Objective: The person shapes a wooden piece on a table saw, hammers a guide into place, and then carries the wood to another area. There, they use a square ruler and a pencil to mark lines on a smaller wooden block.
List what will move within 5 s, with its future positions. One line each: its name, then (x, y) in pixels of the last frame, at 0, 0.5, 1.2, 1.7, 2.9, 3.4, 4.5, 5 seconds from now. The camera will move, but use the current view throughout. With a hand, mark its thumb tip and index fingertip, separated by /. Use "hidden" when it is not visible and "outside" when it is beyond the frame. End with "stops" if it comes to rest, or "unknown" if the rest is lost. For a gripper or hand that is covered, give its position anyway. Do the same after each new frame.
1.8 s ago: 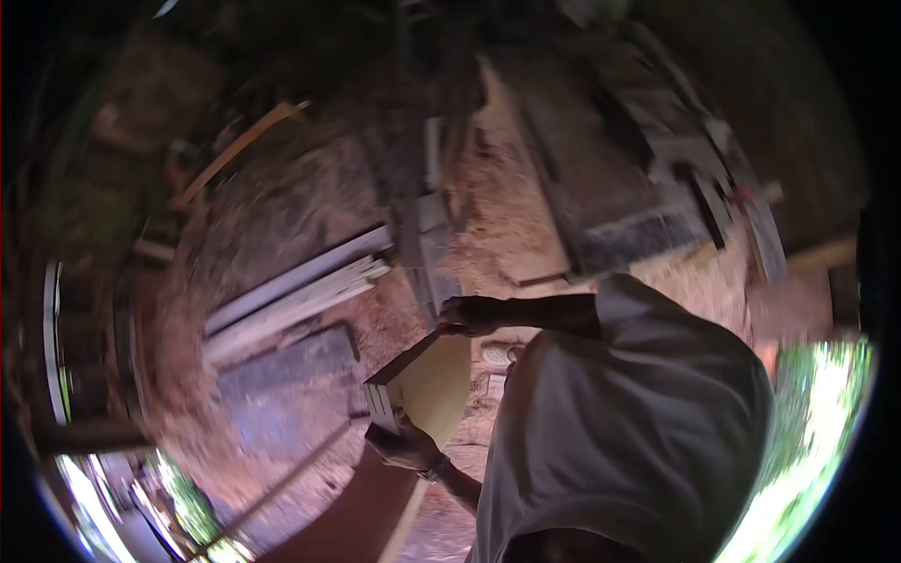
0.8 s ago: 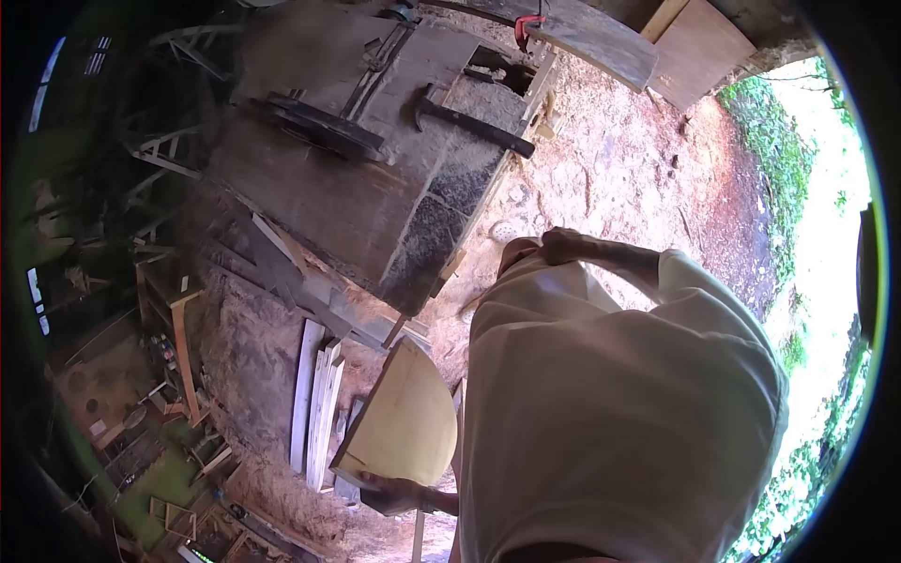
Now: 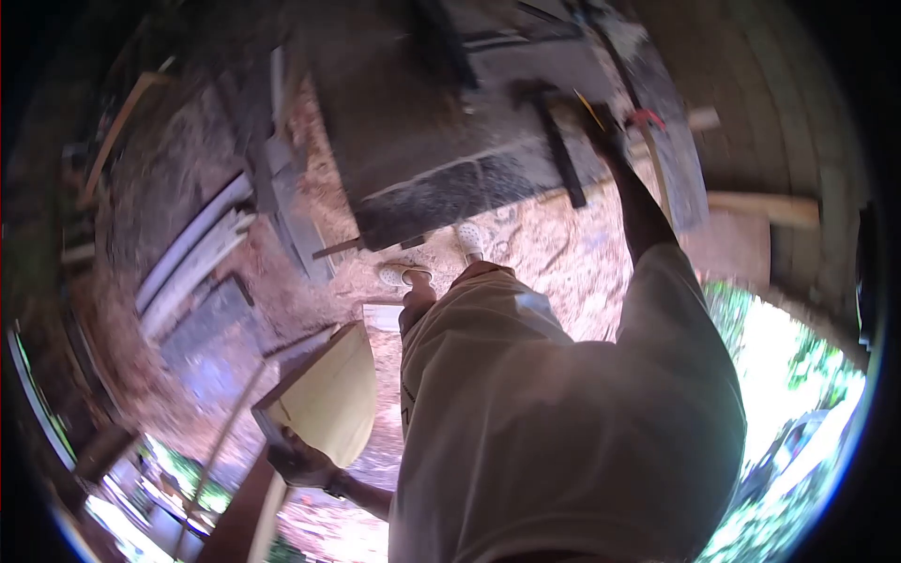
stack of semicircular wooden boards: (327, 394) (265, 423) (187, 419) (160, 437) (111, 417) (94, 405) (80, 386) (81, 385)
metal try square with dark handle: hidden hidden hidden (116, 325) hidden (84, 358) (80, 385) (80, 386)
yellow pencil: (588, 110) hidden hidden (109, 314) (87, 359) hidden (77, 379) (79, 381)
left hand: (284, 428)/(278, 441) (261, 431)/(266, 448) (190, 425)/(195, 438) (162, 443)/(167, 451) (111, 418)/(114, 425) (94, 406)/(96, 411) (79, 387)/(81, 388) (81, 385)/(80, 385)
right hand: (588, 114)/(597, 105) (617, 76)/(625, 59) (252, 250)/(256, 243) (114, 317)/(114, 314) (92, 364)/(91, 362) (87, 361)/(88, 360) (79, 382)/(80, 381) (81, 385)/(81, 384)

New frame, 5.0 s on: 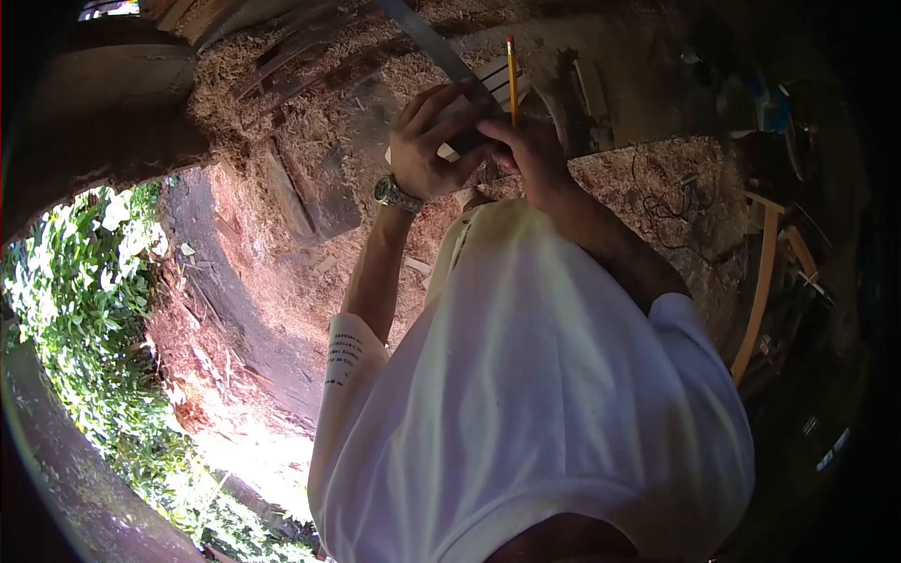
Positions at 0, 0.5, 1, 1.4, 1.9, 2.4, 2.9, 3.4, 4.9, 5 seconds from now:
stack of semicircular wooden boards: (472, 113) (460, 126) (453, 123) (459, 120) (457, 115) stops
metal try square with dark handle: (450, 63) (465, 79) (464, 76) (490, 79) (497, 82) (502, 82) (512, 109) stops
yellow pencil: (512, 84) (512, 84) (509, 79) (528, 86) (618, 85) (543, 54) hidden hidden hidden hidden
left hand: (487, 146)/(484, 105) (493, 147)/(463, 91) (487, 141)/(464, 90) (488, 146)/(474, 94) (490, 146)/(489, 118) (493, 145)/(496, 115) (500, 141)/(500, 106) stops
right hand: (484, 123)/(491, 139) (487, 131)/(498, 143) (484, 126)/(492, 135) (499, 126)/(502, 133) (576, 88)/(548, 103) (501, 89)/(507, 83) (496, 84)/(506, 80) (498, 88)/(506, 81) (500, 79)/(509, 79) (500, 79)/(509, 79)

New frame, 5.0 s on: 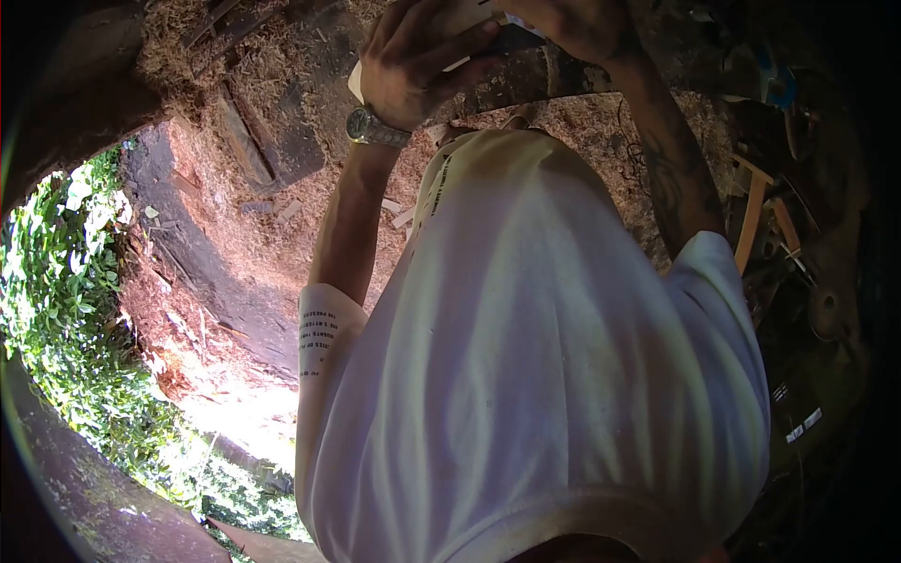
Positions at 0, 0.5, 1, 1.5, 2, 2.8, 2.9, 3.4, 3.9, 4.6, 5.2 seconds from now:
stack of semicircular wooden boards: (450, 28) (454, 24) (440, 39) (437, 38) (434, 28) (434, 24) (436, 24) (429, 21) stops
metal try square with dark handle: (518, 25) (516, 5) (487, 2) outside outside outside outside outside outside stops
left hand: (499, 61)/(500, 19) (495, 58)/(496, 17) (478, 59)/(462, 16) (478, 63)/(468, 35) (475, 66)/(460, 36) (482, 60)/(465, 28) (483, 61)/(465, 28) (485, 62)/(467, 24) stops
right hand: outside (563, 11)/(546, 16) (509, 24)/(508, 36) (514, 23)/(516, 35) (507, 29)/(505, 35) outside/(562, 9) outside outside outside outside outside

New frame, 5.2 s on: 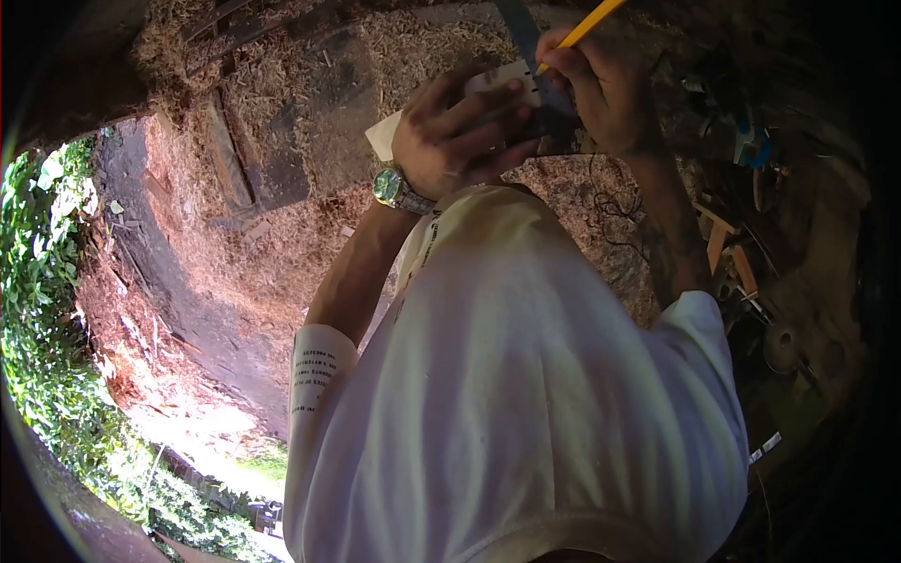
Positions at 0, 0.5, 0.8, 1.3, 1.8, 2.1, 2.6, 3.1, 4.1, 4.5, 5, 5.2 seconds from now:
stack of semicircular wooden boards: (481, 91) (476, 92) (476, 92) (476, 91) (476, 91) (481, 91) (478, 93) (485, 96) (422, 140) (394, 148) (379, 116) (394, 122)
metal try square with dark handle: (525, 39) (524, 38) (524, 37) (524, 36) (526, 35) (526, 38) (528, 45) (528, 53) (588, 193) (597, 200) (577, 219) (580, 203)
yellow pencil: (588, 24) (593, 24) (577, 26) (600, 19) (584, 20) (580, 27) (568, 38) (692, 75) (628, 204) (614, 226) (599, 258) (601, 251)
right hand: (548, 52)/(541, 51) (553, 49)/(544, 51) (549, 49)/(540, 49) (545, 38)/(538, 42) (545, 39)/(538, 43) (548, 43)/(539, 46) (547, 63)/(543, 62) (656, 73)/(625, 68) (589, 222)/(585, 228) (588, 230)/(586, 241) (575, 266)/(577, 275) (577, 259)/(577, 267)

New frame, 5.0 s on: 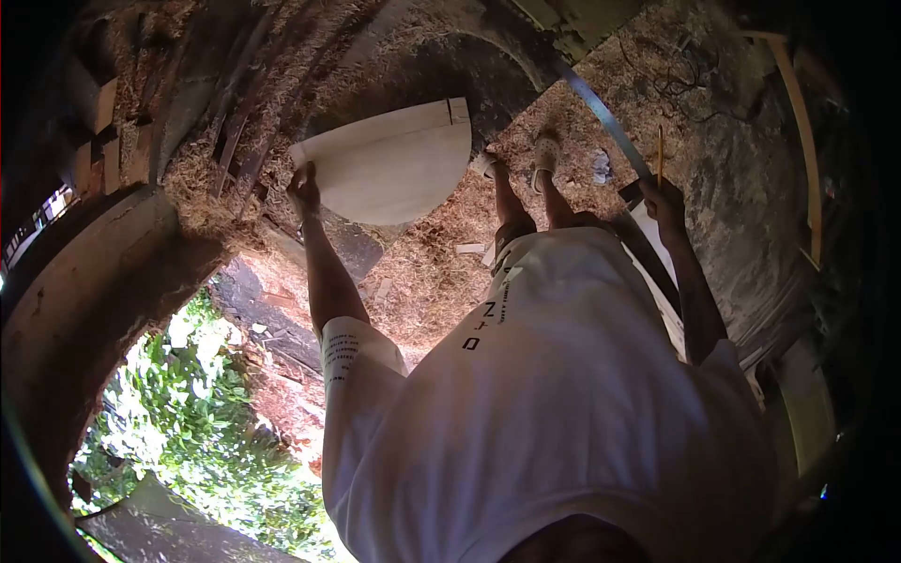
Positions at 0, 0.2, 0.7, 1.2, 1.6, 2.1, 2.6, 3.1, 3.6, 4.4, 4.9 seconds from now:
stack of semicircular wooden boards: (387, 159) (395, 158) (388, 163) (390, 159) (365, 178) (317, 165) (328, 173) (341, 151) (359, 148) (346, 143) (335, 138)
metal try square with dark handle: (612, 129) (601, 112) (611, 124) (627, 117) (619, 147) (479, 153) (396, 179) (397, 185) (417, 197) (399, 187) (376, 165)
yellow pencil: (660, 158) (656, 148) (665, 157) (686, 144) (758, 100) (414, 29) (430, 29) (466, 87) (499, 117) (477, 98) (450, 65)
left hand: (314, 161)/(312, 163) (384, 144)/(356, 131) (491, 183)/(492, 153) (456, 217)/(460, 193) (385, 208)/(351, 151) (306, 192)/(275, 126) (378, 195)/(354, 162) (385, 198)/(379, 187) (408, 207)/(396, 207) (388, 196)/(382, 198) (360, 176)/(365, 172)
right hand: (641, 180)/(649, 190) (637, 173)/(643, 181) (646, 182)/(651, 189) (665, 168)/(667, 165) (723, 127)/(687, 108) (425, 125)/(428, 91) (394, 53)/(391, 99) (409, 131)/(400, 126) (443, 143)/(431, 136) (428, 133)/(411, 125) (409, 108)/(412, 103)

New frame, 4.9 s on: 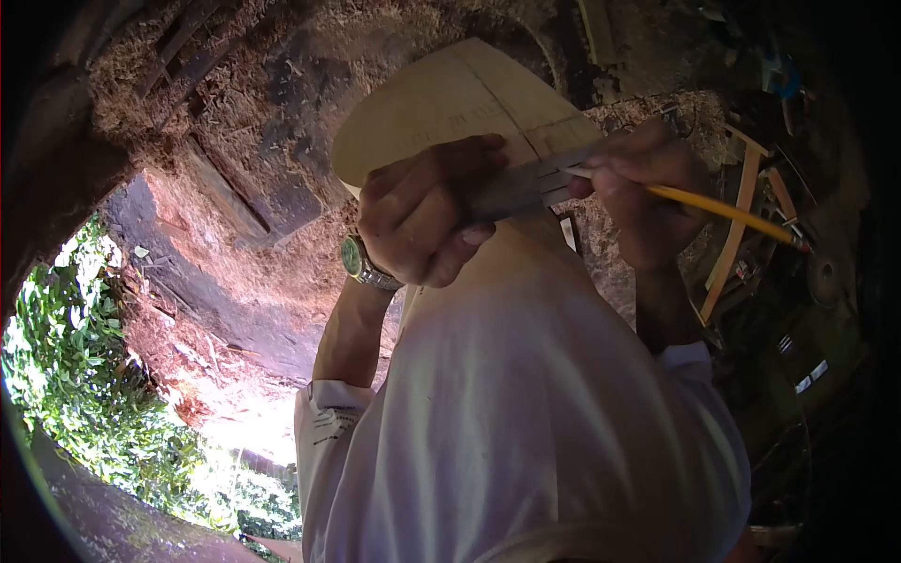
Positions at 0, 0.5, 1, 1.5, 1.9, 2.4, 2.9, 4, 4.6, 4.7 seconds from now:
stack of semicircular wooden boards: (458, 120) (483, 108) (453, 75) (456, 64) (452, 72) (461, 74) (465, 76) (474, 87) stops
metal try square with dark handle: (514, 197) (550, 129) (548, 108) (549, 116) (517, 25) (520, 28) (523, 29) (539, 68) (531, 35) (529, 39)
yellow pencil: (704, 205) (594, 185) (584, 128) (676, 198) (576, 227) (572, 235) (583, 237) (594, 271) (565, 223) (570, 232)
left hand: (498, 208)/(474, 187) (471, 39)/(462, 31) (440, 21)/outside (441, 13)/outside (448, 17)/outside (455, 21)/outside (455, 20)/outside (466, 11)/outside (476, 27)/(459, 0) (475, 23)/(454, 1)
right hand: (608, 173)/(617, 174) (587, 208)/(578, 193) (586, 175)/(579, 173) (595, 123)/(589, 74) (510, 118)/(506, 62) (513, 126)/(507, 74) (515, 130)/(513, 79) (542, 178)/(537, 141) (520, 136)/(523, 95) (524, 140)/(523, 101)

